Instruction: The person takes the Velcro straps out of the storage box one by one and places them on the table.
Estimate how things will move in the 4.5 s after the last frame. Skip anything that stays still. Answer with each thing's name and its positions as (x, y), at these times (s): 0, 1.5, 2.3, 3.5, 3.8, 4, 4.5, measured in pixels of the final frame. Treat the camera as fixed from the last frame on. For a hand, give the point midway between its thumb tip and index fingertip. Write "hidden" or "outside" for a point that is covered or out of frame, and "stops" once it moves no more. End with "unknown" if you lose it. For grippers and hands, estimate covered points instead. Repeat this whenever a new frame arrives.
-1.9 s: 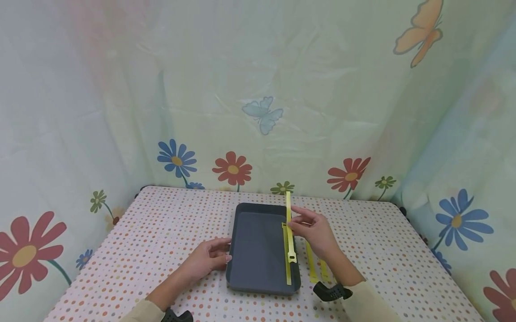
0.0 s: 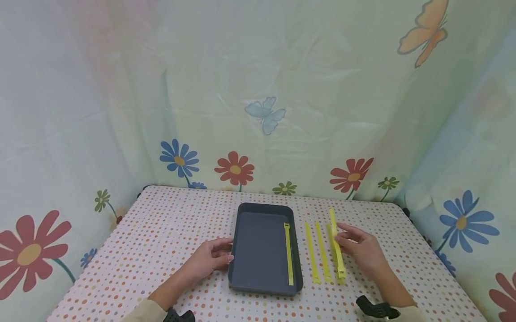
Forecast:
yellow Velcro strap: (336, 243) (348, 254) (346, 255) (346, 255) (341, 233) stops
right hand: (347, 229) (359, 242) (357, 245) (352, 239) (341, 235) (333, 235) (314, 234)

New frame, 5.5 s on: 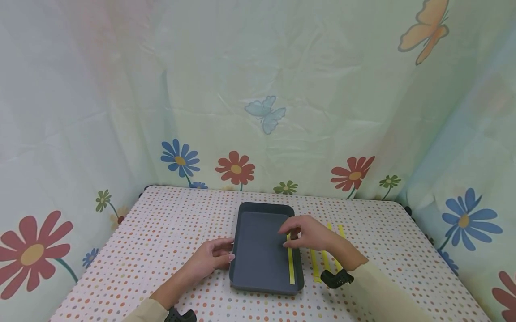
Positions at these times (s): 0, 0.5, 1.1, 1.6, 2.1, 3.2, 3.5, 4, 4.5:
yellow Velcro strap: (290, 253) (290, 253) (291, 254) (290, 253) (288, 251) (287, 249) (286, 247) (281, 245) (277, 235)
right hand: (292, 242) (294, 250) (298, 251) (298, 250) (299, 249) (299, 249) (299, 248) (292, 246) (288, 237)

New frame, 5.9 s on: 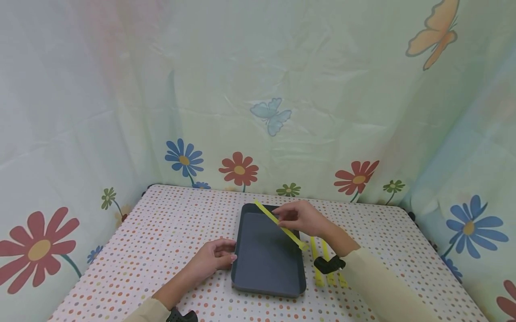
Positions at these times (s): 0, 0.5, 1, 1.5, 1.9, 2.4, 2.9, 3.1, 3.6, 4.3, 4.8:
yellow Velcro strap: (281, 224) (288, 224) (294, 223) (304, 224) (317, 227) (334, 232) (345, 238) (350, 241) (358, 249) (361, 258) (361, 258)
right hand: (287, 220) (294, 217) (303, 214) (313, 214) (327, 217) (345, 220) (355, 225) (360, 227) (367, 236) (371, 246) (372, 249)

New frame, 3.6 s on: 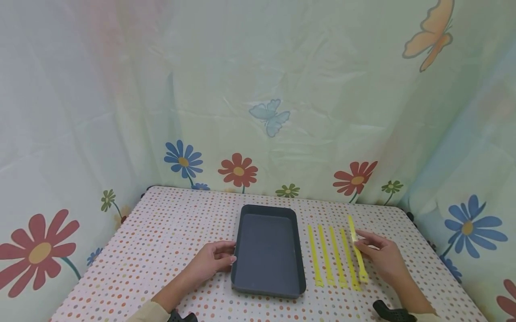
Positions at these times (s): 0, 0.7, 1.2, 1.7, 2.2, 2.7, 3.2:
yellow Velcro strap: (357, 250) (361, 258) stops
right hand: (366, 236) (370, 246) (371, 249) stops

